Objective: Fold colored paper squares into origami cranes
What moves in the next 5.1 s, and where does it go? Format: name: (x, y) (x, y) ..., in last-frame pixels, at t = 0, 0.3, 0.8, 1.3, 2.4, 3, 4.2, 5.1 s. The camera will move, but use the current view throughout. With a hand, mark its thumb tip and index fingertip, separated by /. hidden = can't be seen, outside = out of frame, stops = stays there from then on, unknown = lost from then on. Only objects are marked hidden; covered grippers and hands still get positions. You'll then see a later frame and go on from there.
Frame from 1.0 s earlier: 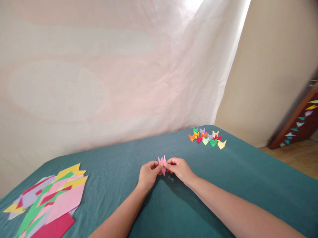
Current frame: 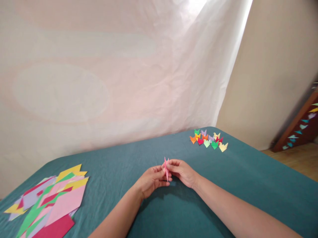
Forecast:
left hand: (167, 170)/(169, 172) (165, 167)/(165, 169) (165, 167)/(164, 170) (164, 168)/(160, 167) (164, 165)/(163, 167) stops

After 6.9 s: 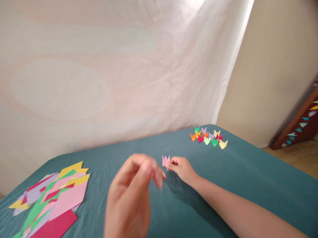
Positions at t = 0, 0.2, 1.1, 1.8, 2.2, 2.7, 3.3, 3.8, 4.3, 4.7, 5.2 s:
pink origami crane: (166, 161) (168, 162) (163, 164) (165, 165) (165, 166) (164, 165) (165, 164) (165, 168) (165, 171) (165, 171) (163, 169)
left hand: (153, 157)/(151, 151) (165, 157)/(160, 152) (165, 161)/(164, 166) (169, 166)/(168, 168) (169, 167)/(167, 171) (167, 166)/(166, 168) (165, 164)/(163, 163) (164, 168)/(165, 170) (164, 170)/(164, 172) (163, 171)/(164, 171) (166, 166)/(165, 170)
right hand: (167, 165)/(170, 170) (166, 164)/(169, 170) (169, 160)/(166, 165) (166, 165)/(169, 167) (169, 159)/(169, 164) (168, 163)/(166, 163) (169, 163)/(168, 164) (168, 166)/(166, 168) (167, 169)/(168, 172) (168, 169)/(169, 172) (169, 163)/(167, 165)

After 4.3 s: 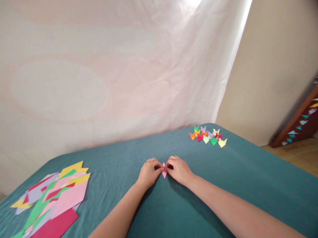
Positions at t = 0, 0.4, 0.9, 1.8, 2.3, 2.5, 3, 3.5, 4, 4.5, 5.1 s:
left hand: (163, 169)/(163, 171) (163, 169)/(163, 170) (165, 165)/(164, 169) (166, 168)/(165, 172) (167, 168)/(166, 172) (166, 166)/(165, 170) (165, 166)/(164, 170) (166, 164)/(165, 167) (164, 161)/(164, 164) (165, 163)/(165, 165) (165, 164)/(165, 167)
right hand: (166, 168)/(167, 170) (167, 168)/(168, 171) (168, 162)/(166, 164) (168, 166)/(165, 165) (167, 166)/(166, 165) (168, 165)/(167, 165) (169, 165)/(168, 166) stops

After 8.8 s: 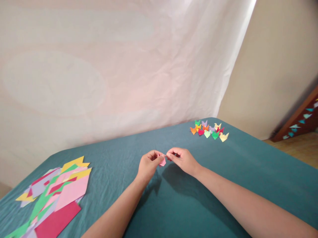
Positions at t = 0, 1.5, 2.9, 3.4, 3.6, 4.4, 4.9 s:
pink origami crane: (162, 161) (164, 162) (161, 166) stops
left hand: (165, 156)/(164, 159) (166, 157)/(167, 160) (161, 164)/(161, 166) (160, 165)/(159, 167) stops
right hand: (170, 155)/(168, 159) (169, 157)/(168, 160) (164, 165)/(165, 165) (164, 164)/(165, 167) (163, 166)/(162, 165) stops

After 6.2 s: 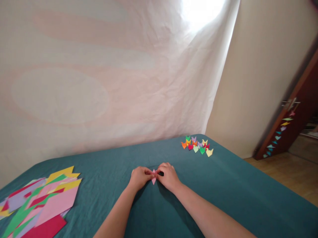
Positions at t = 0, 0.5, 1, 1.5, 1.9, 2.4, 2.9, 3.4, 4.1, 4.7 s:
right hand: (156, 175)/(156, 175) (153, 182)/(154, 173) (156, 176)/(157, 175) (155, 176)/(156, 176) (155, 176)/(156, 176) (156, 176)/(156, 176) (156, 176)/(157, 176) (156, 173)/(156, 174) (156, 176)/(156, 177) (152, 186)/(153, 172)

